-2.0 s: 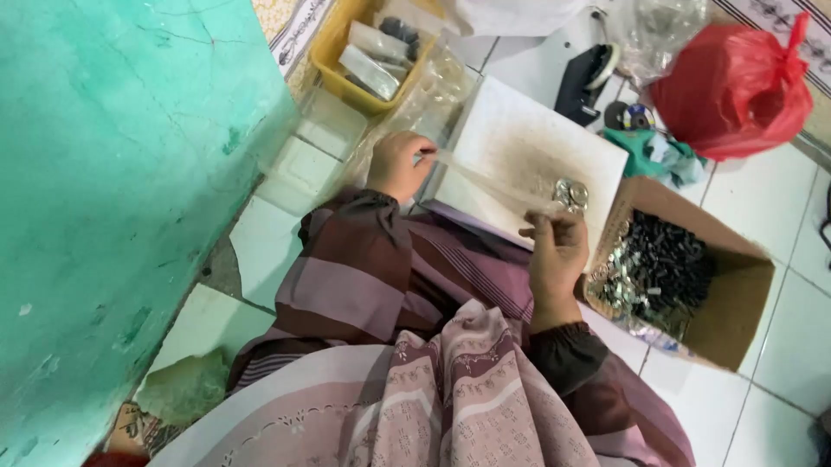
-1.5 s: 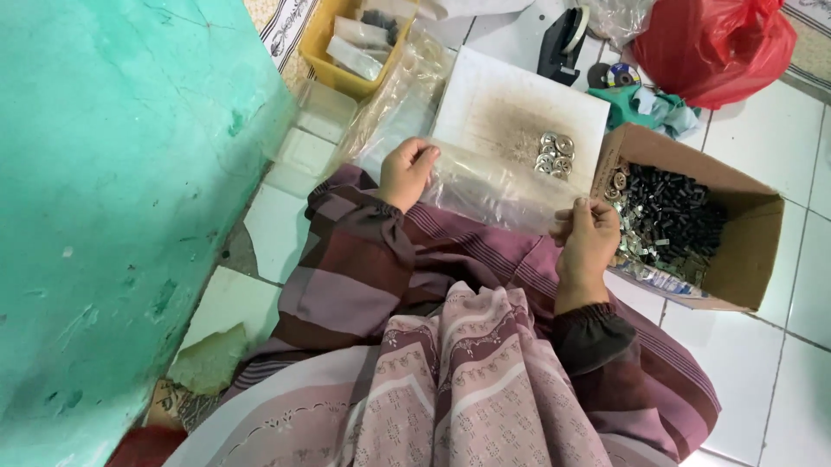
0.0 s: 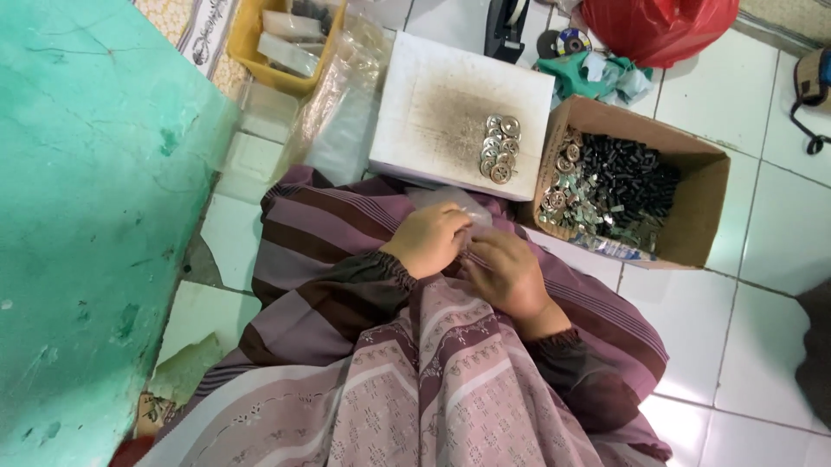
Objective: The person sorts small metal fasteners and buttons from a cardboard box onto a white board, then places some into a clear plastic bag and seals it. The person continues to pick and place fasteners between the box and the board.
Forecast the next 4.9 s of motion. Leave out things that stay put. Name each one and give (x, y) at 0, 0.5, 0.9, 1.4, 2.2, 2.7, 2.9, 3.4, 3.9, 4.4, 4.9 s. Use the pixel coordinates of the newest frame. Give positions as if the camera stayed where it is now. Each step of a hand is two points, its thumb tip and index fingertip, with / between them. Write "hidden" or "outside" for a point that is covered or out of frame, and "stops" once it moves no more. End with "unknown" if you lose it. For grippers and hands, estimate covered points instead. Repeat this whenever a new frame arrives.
clear plastic bag: (461, 214) (477, 199) (508, 124) (528, 120) (507, 117) (512, 130) (514, 125) (498, 130) (492, 130) (499, 135) (485, 131)
round metal button: (500, 173) (504, 171) (528, 152) hidden hidden hidden hidden hidden hidden hidden hidden
round metal button: hidden hidden hidden (515, 156) (509, 165) (522, 114) hidden hidden hidden hidden hidden
round metal button: hidden hidden hidden (497, 160) (497, 160) (497, 160) (497, 160) (491, 170) (538, 121) hidden hidden
left hand: (475, 209)/(468, 222) (461, 196)/(473, 199) (481, 116)/(502, 107) (504, 108)/(530, 102) (483, 107)/(509, 90) (494, 111)/(521, 97) (487, 110)/(516, 96) (474, 113)/(506, 95) (467, 114)/(498, 92) (467, 114)/(510, 90) (455, 119)/(494, 94)
right hand: (463, 256)/(466, 245) (495, 176)/(511, 175) (532, 159)/(538, 156) (581, 102)/(583, 91) (511, 167)/(516, 159) (525, 115)/(526, 107) (549, 104)/(556, 91) (491, 165)/(508, 168) (548, 127)/(552, 122) (570, 103)/(573, 98) (501, 160)/(503, 154)

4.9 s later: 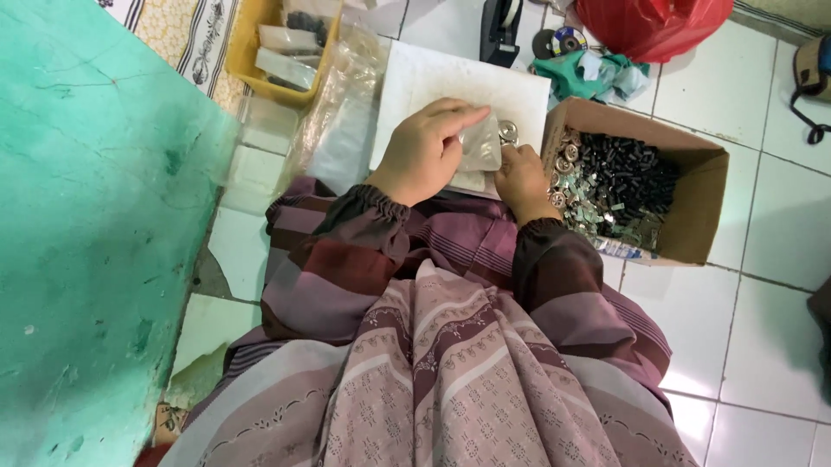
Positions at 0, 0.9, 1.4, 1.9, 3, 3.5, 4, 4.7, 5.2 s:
clear plastic bag: (479, 144) (468, 150) (475, 150) (478, 147) (488, 154) (493, 152) (495, 159) (491, 149) (474, 158)
round metal button: hidden (495, 138) (498, 134) (523, 129) hidden hidden hidden hidden hidden
round metal button: hidden hidden hidden (511, 153) (508, 153) (540, 132) hidden hidden hidden
left hand: (450, 132)/(488, 107) (440, 140)/(475, 113) (447, 137)/(483, 113) (452, 133)/(486, 109) (468, 138)/(495, 114) (469, 140)/(501, 115) (469, 146)/(505, 125) (462, 142)/(486, 130) (448, 148)/(474, 132)
right hand: (499, 164)/(500, 158) (499, 163)/(490, 155) (504, 159)/(490, 149) (530, 131)/(543, 130) (508, 157)/(525, 149) (557, 134)/(563, 136) (540, 157)/(521, 157) (510, 153)/(511, 148) (497, 160)/(503, 161)

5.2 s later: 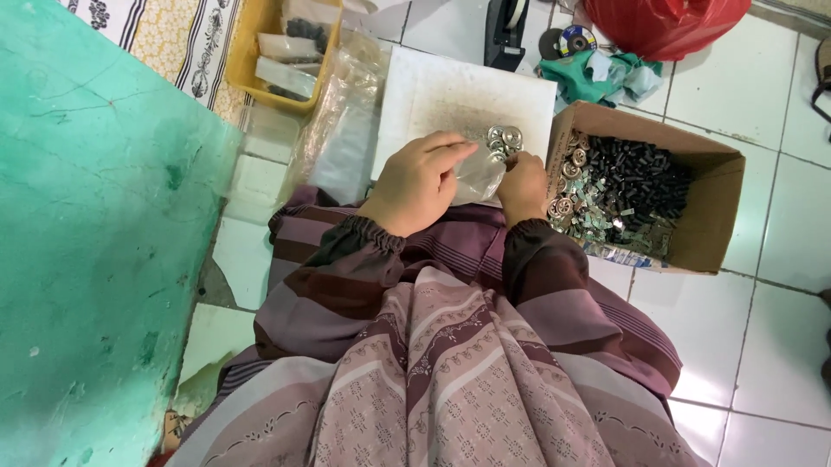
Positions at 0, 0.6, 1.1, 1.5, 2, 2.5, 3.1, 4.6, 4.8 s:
clear plastic bag: (476, 175) (469, 189) (471, 186) (497, 173) (490, 172) (485, 181) (473, 169) (485, 172) (484, 170)
round metal button: hidden hidden (512, 162) (520, 150) (510, 143) (536, 141) hidden hidden hidden
left hand: (449, 165)/(476, 148) (446, 175)/(469, 157) (445, 171)/(473, 152) (471, 150)/(503, 132) (465, 152)/(493, 136) (465, 160)/(492, 143) (447, 151)/(479, 130) (462, 150)/(493, 140) (463, 147)/(494, 133)
right hand: (503, 166)/(509, 167) (522, 154)/(531, 145) (554, 138)/(558, 129) (521, 150)/(526, 141) (514, 144)/(522, 139) (547, 150)/(558, 145) (546, 126)/(546, 117) (536, 137)/(534, 129) (526, 141)/(530, 133)

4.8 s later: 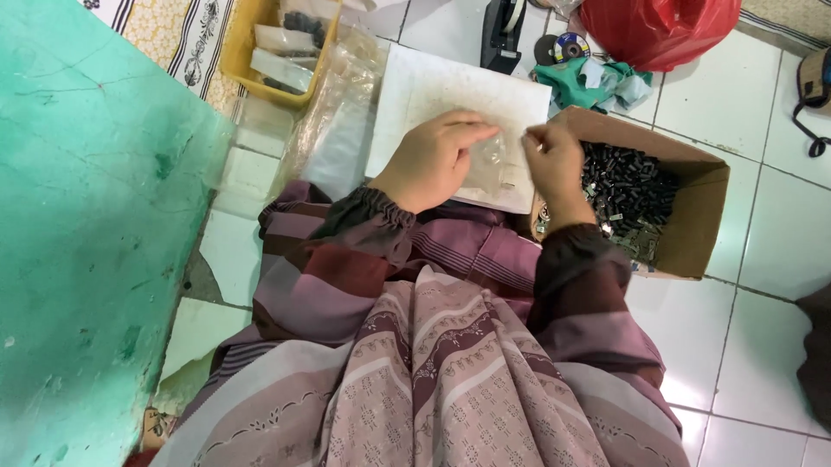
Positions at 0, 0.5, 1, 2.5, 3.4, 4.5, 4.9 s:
clear plastic bag: (484, 163) (468, 172) (465, 173) (463, 169) (544, 242) (527, 280) (551, 261)
round metal button: hidden (492, 150) (470, 163) hidden hidden hidden hidden
left hand: (464, 140)/(495, 127) (444, 151)/(476, 136) (445, 154)/(473, 143) (445, 149)/(471, 135) (488, 306)/(518, 272) (492, 310)/(500, 305) (519, 267)/(530, 265)
right hand: (523, 139)/(528, 131) (495, 154)/(498, 149) (487, 163)/(485, 157) (485, 159)/(471, 157) (574, 241)/(606, 271) (564, 293)/(568, 288) (569, 293)/(589, 279)

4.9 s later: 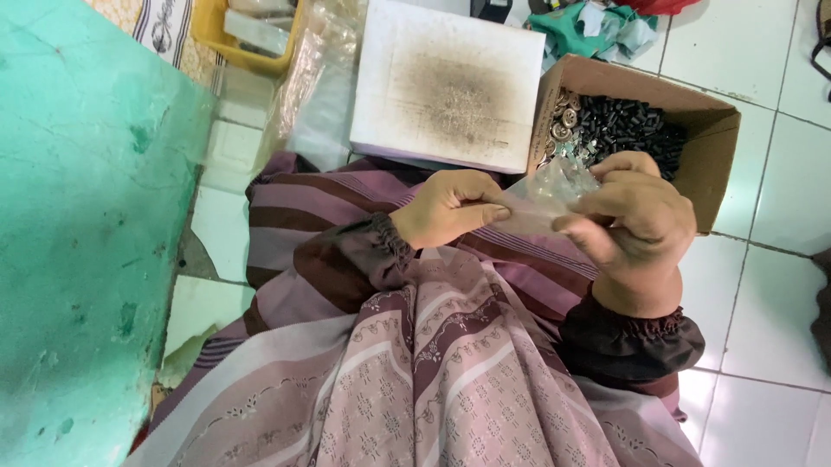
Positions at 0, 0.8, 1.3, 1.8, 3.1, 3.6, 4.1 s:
clear plastic bag: (539, 201) (539, 193) (563, 193) (528, 163) (527, 190) (536, 212) (533, 236)
left hand: (506, 214)/(518, 211) (507, 182)/(515, 181) (540, 192)/(539, 190) (526, 163)/(520, 154) (510, 167)/(522, 154) (516, 202)/(550, 164) (513, 204)/(541, 185)
right hand: (555, 230)/(578, 216) (579, 207)/(589, 209) (517, 221)/(528, 177) (486, 189)/(500, 171) (567, 174)/(570, 166) (527, 213)/(530, 194) (555, 235)/(574, 183)

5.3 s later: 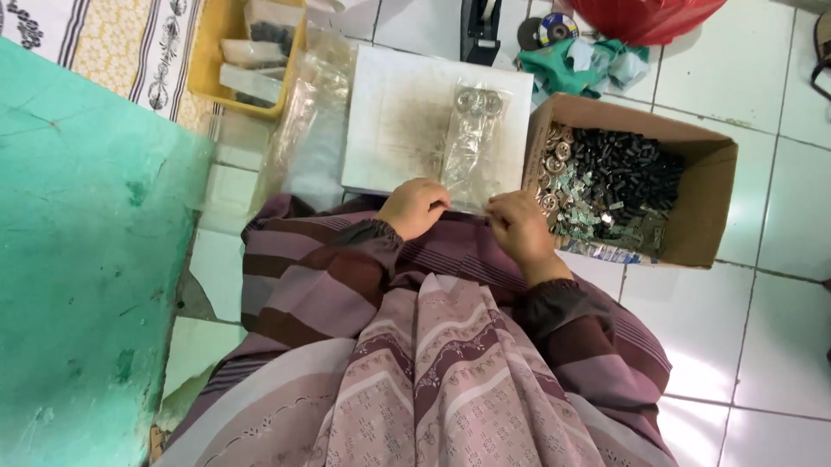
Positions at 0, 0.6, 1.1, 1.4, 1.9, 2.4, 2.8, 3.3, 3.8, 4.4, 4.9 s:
clear plastic bag: (471, 149) (470, 155) (469, 153) (468, 151) (467, 151) (468, 166) (469, 172) (467, 162) (469, 152) (462, 158) (467, 161)
left hand: (442, 200)/(444, 203) (477, 148)/(486, 127) (468, 163)/(476, 126) (469, 165)/(477, 125) (463, 171)/(472, 132) (429, 208)/(452, 187) (438, 212)/(444, 201) (444, 196)/(438, 198) (438, 177)/(442, 154) (451, 186)/(453, 189) (458, 202)/(452, 191)
right hand: (489, 212)/(486, 209) (484, 163)/(487, 141) (464, 174)/(473, 138) (465, 166)/(475, 132) (464, 167)/(474, 132) (490, 224)/(483, 197) (486, 219)/(486, 212) (489, 210)/(495, 209) (488, 189)/(504, 173) (483, 194)/(489, 183) (481, 203)/(478, 200)

